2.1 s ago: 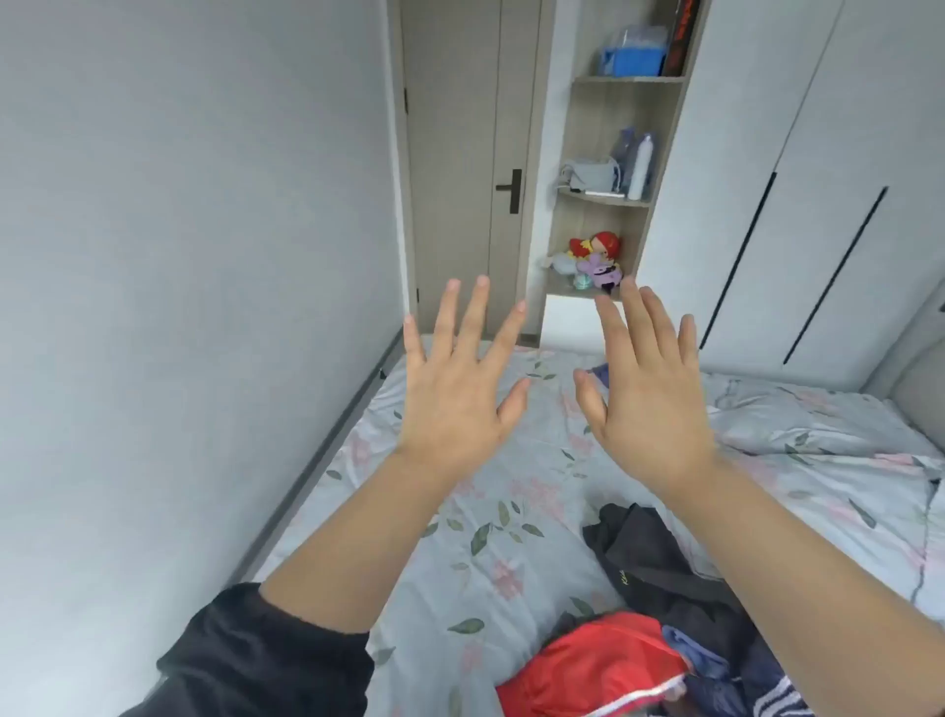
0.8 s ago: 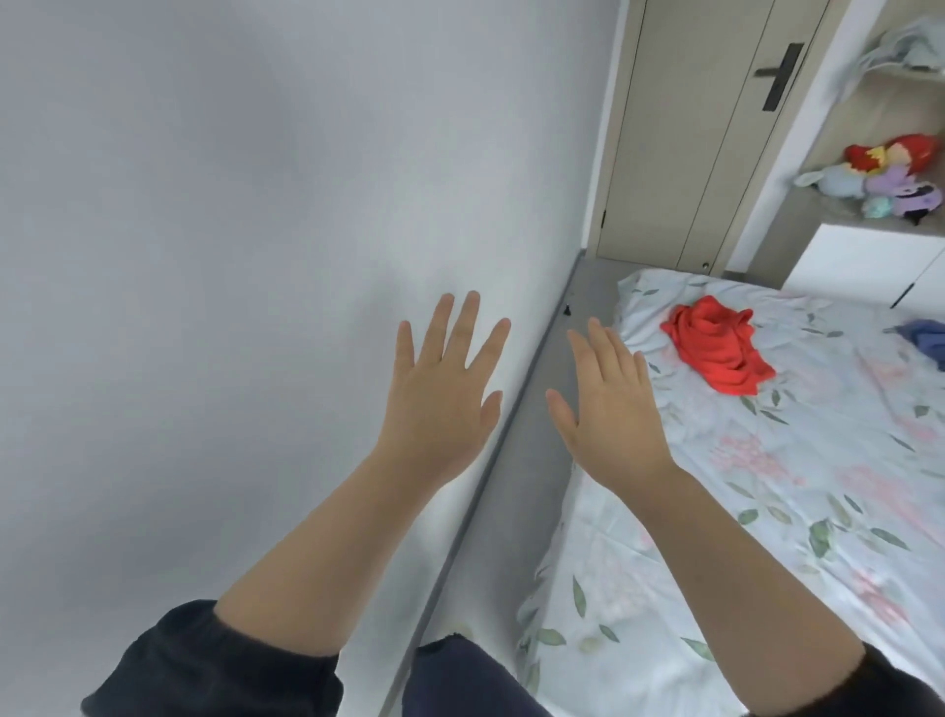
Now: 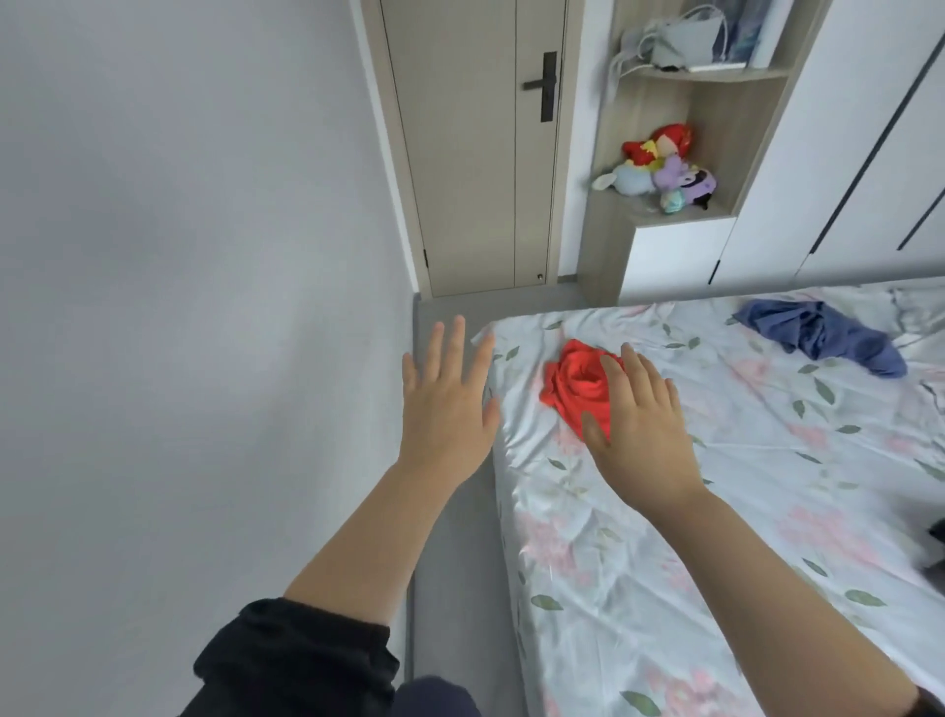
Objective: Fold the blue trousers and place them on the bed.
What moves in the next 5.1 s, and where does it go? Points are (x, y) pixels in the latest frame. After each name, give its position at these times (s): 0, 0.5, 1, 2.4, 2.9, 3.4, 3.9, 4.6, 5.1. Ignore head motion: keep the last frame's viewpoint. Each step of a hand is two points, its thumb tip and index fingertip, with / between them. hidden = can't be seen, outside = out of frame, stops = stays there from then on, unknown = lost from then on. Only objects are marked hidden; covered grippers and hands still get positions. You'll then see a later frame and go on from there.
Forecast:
blue trousers: (820, 333) (820, 333) (820, 333) (820, 333) (820, 333) (820, 333) (820, 333) (819, 322) (760, 241)
left hand: (492, 392)/(484, 331) (513, 241)/(521, 208) (512, 172)/(516, 148) (597, 111)/(612, 93) (689, 142)/(714, 126) (774, 189)/(807, 176) (832, 292)/(863, 294) (806, 320)/(807, 325) (772, 242)/(768, 237)
right hand: (586, 416)/(608, 364) (560, 241)/(581, 213) (541, 201)/(558, 176) (605, 117)/(624, 105) (689, 147)/(719, 141) (765, 194)/(796, 197) (837, 275)/(869, 286) (800, 301)/(822, 320) (751, 245)/(784, 266)

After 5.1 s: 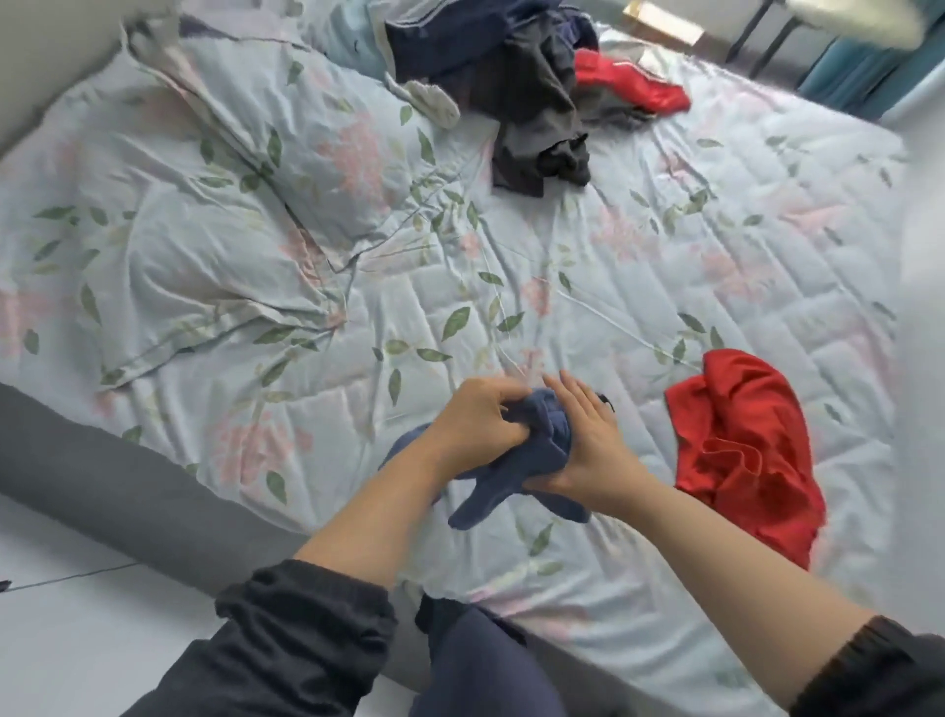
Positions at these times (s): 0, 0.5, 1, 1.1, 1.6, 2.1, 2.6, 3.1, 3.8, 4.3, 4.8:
blue trousers: (529, 451) outside outside outside outside outside outside outside outside outside outside
left hand: (515, 428)/(541, 430) outside outside outside outside outside outside outside outside outside outside
right hand: (513, 477)/(538, 374) outside outside outside outside outside outside outside outside outside outside

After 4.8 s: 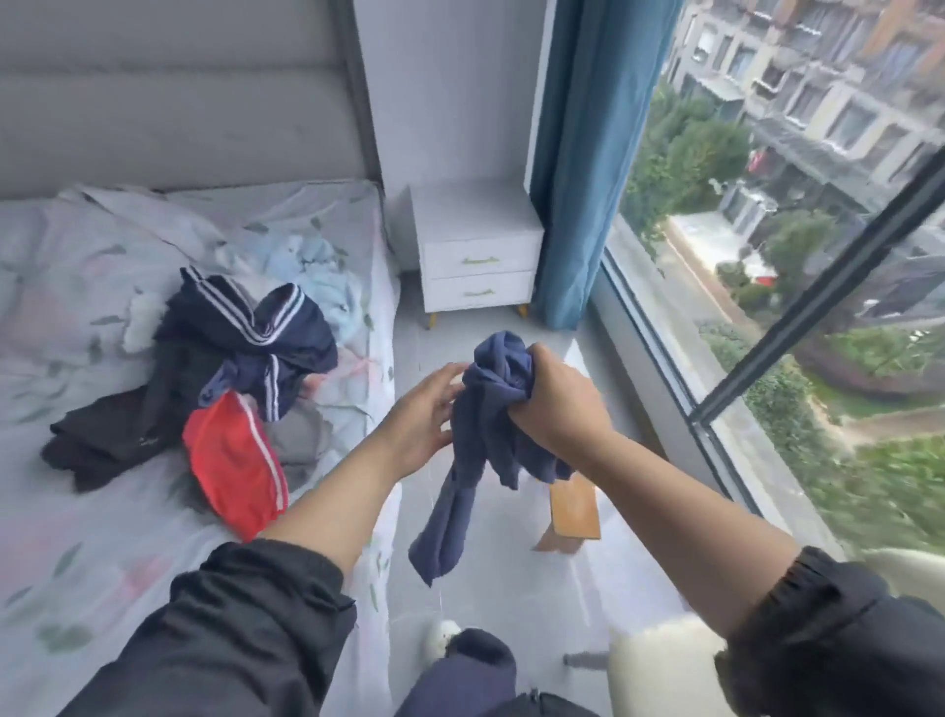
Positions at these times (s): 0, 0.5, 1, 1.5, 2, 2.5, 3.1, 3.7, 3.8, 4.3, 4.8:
blue trousers: (490, 421) (260, 368) (157, 374) (207, 430) (237, 594) outside outside (409, 666) (358, 638) (300, 612) (303, 616)
left hand: (461, 367)/(481, 370) (230, 327)/(236, 318) (90, 381)/(92, 371) (104, 499)/(95, 484) (169, 691)/outside outside unknown
right hand: (521, 394)/(526, 377) (239, 350)/(250, 301) (124, 325)/(105, 301) (73, 362)/(96, 369) outside outside unknown

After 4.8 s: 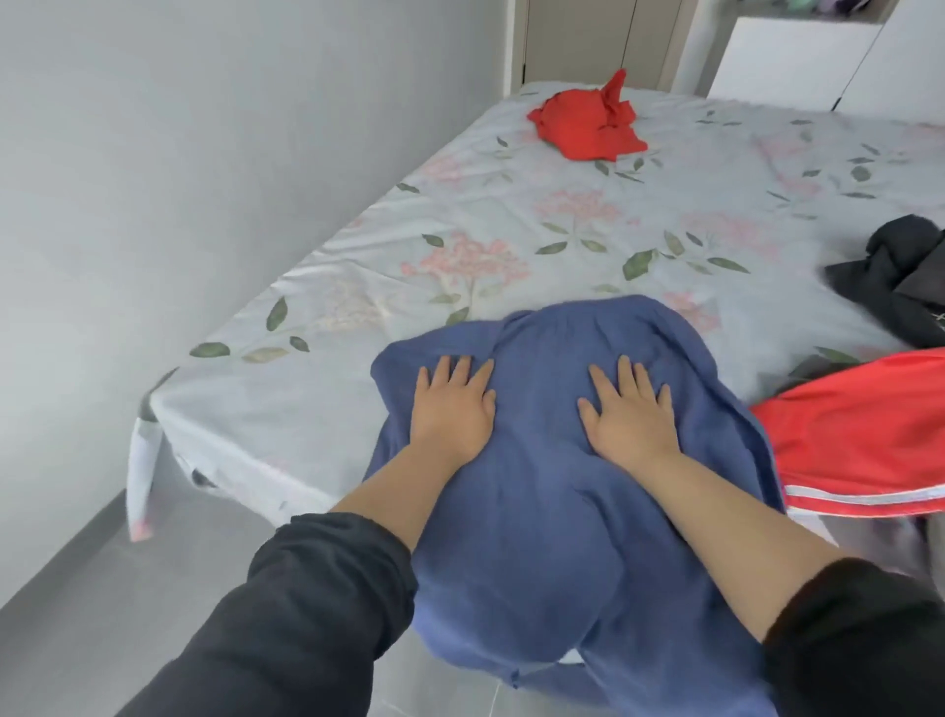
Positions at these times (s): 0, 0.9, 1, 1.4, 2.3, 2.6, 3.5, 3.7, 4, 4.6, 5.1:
blue trousers: (561, 488) (564, 481) (562, 484) (568, 528) (557, 536) (567, 533) (566, 544) (562, 545) (588, 559) (591, 556) (567, 514)
left hand: (488, 385)/(483, 350) (462, 374)/(449, 340) (432, 385)/(411, 351) (390, 522)/(365, 462) (611, 619)/(607, 653) (605, 634)/(609, 644) (593, 611)/(610, 607) (543, 582)/(570, 588) (572, 619)/(601, 590) (536, 647)/(540, 681) (365, 526)/(331, 506)
right hand: (583, 396)/(597, 361) (575, 431)/(590, 387) (580, 433)/(594, 389) (612, 523)/(618, 466) (759, 617)/(743, 615) (744, 640)/(738, 646) (738, 623)/(733, 624) (868, 586)/(848, 612) (838, 646)/(824, 650) outside/(939, 713) (635, 597)/(647, 525)

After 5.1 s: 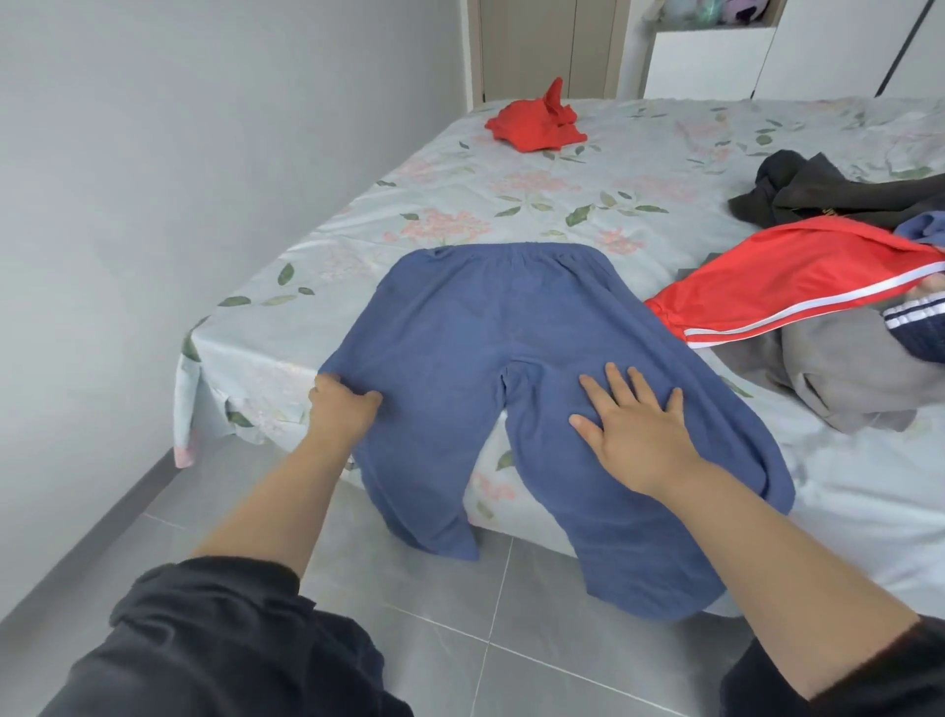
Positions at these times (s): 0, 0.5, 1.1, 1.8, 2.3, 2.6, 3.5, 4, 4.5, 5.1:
blue trousers: (524, 370) (522, 372) (568, 405) (590, 417) (618, 420) (619, 422) (604, 412) (612, 391) (618, 411) (639, 417)
left hand: (372, 399)/(344, 393) (352, 375)/(336, 385) (521, 333)/(520, 330) (500, 391)/(509, 369) (508, 395)/(516, 366) (517, 395)/(522, 369) (514, 311)/(500, 285) (587, 217)/(559, 190) (637, 320)/(689, 296) (659, 347)/(659, 330)
right hand: (577, 413)/(586, 372) (582, 413)/(589, 372) (619, 381)/(620, 362) (652, 404)/(666, 424) (748, 390)/(733, 401) (719, 381)/(731, 415) (680, 361)/(681, 376) (676, 356)/(679, 366) (677, 382)/(684, 382) (693, 372)/(701, 392)

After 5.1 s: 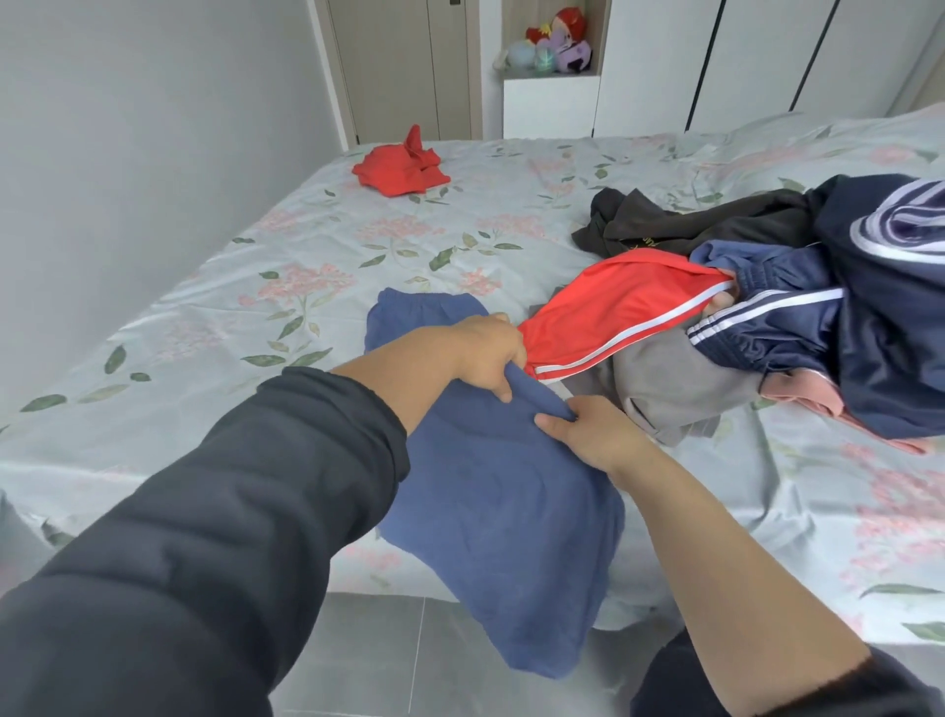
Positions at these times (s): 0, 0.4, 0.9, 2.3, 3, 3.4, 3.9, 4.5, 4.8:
blue trousers: (495, 466) (483, 416) (391, 317) (353, 438) (378, 430) (381, 438) (400, 439) stops
left hand: (506, 393)/(501, 378) (335, 248)/(332, 258) (162, 241)/(137, 250) (401, 438)/(391, 389) (438, 438)/(445, 401) (502, 432)/(506, 393) (542, 421)/(546, 389) (564, 487)/(560, 472) (522, 370)/(529, 387)
right hand: (534, 415)/(544, 432) (523, 348)/(568, 337) (547, 123)/(566, 170) (531, 426)/(558, 433) (635, 392)/(653, 355) (646, 372)/(655, 388) (685, 360)/(691, 379) (688, 383)/(676, 380) (743, 421)/(743, 411)

